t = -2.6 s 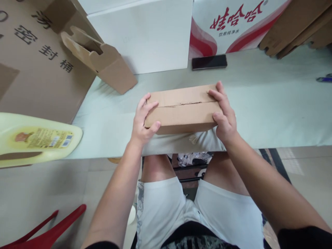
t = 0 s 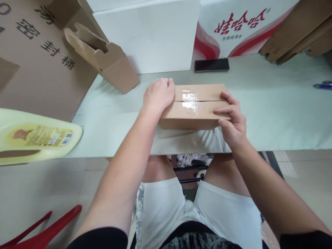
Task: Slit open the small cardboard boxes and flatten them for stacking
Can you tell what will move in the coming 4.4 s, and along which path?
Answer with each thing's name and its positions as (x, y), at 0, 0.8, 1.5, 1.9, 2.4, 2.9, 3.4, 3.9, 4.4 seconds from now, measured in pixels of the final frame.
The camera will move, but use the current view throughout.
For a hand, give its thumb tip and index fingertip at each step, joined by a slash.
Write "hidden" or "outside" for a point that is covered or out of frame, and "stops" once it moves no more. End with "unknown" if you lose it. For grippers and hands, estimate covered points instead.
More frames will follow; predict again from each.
white utility knife: hidden (260, 105) (276, 62) (270, 89) (229, 90) (223, 91) stops
right hand: (222, 118)/(216, 112) (250, 115)/(250, 118) (319, 64)/(290, 75) (251, 77)/(247, 88) (219, 77)/(209, 95) (211, 82)/(205, 96) (208, 85)/(205, 100) (212, 82)/(209, 101) (212, 86)/(209, 101)

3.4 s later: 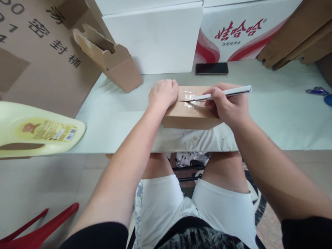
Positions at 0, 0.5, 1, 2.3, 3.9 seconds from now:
small taped cardboard box: (192, 108) (193, 108) (192, 108) (197, 107) (199, 140)
white utility knife: (220, 94) (223, 93) (221, 95) (274, 80) (228, 107)
left hand: (172, 81)/(175, 90) (172, 81)/(175, 92) (172, 81)/(175, 92) (172, 81)/(177, 92) (159, 156)/(159, 120)
right hand: (207, 86)/(204, 100) (211, 84)/(208, 101) (211, 88)/(208, 101) (292, 73)/(267, 83) (237, 130)/(226, 127)

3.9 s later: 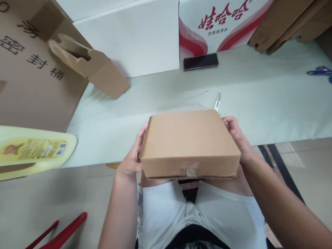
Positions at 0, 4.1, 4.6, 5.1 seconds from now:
small taped cardboard box: (189, 144) hidden (189, 135) (198, 136)

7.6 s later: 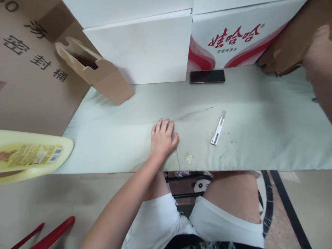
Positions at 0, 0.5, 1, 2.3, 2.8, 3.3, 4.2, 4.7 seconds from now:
small cardboard box with notched flaps: (100, 73) (100, 73) (100, 73) (103, 77) (117, 102) (134, 131) (137, 132) (138, 133)
left hand: (175, 133)/(173, 123) (174, 133)/(173, 123) (175, 133)/(173, 123) (117, 92)/(109, 84) unknown

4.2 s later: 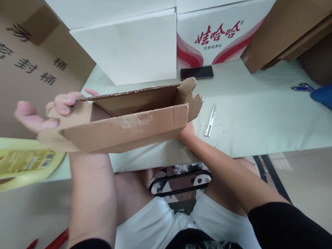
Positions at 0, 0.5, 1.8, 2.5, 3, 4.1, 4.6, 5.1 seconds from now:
small cardboard box with notched flaps: (127, 131) (128, 132) (149, 112) (161, 116) (162, 117) (152, 88) (163, 88) (161, 101)
right hand: (173, 119)/(170, 113) (172, 118)/(170, 116) (192, 101)/(178, 88) (183, 122)/(180, 130) (194, 99)/(189, 92) (177, 117)/(169, 94) (184, 115)/(177, 98) (180, 113)/(176, 117)

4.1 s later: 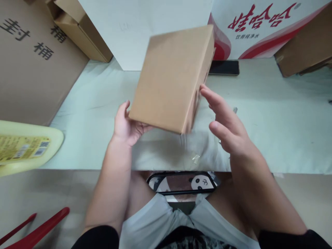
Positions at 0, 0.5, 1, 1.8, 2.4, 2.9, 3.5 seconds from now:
small cardboard box with notched flaps: (174, 80) (189, 81) (190, 100) (179, 105) (180, 105) (183, 107) (179, 107)
white utility knife: (225, 135) (225, 135) (225, 135) (225, 135) (214, 111) (247, 100) (213, 121)
left hand: (127, 99)/(144, 106) (149, 104)/(162, 113) unknown
right hand: (207, 125)/(197, 91) (222, 124)/(208, 97) (214, 120)/(204, 122) (216, 119)/(221, 114) (214, 117)/(212, 119) (223, 136)/(228, 112) (207, 130)/(204, 135)

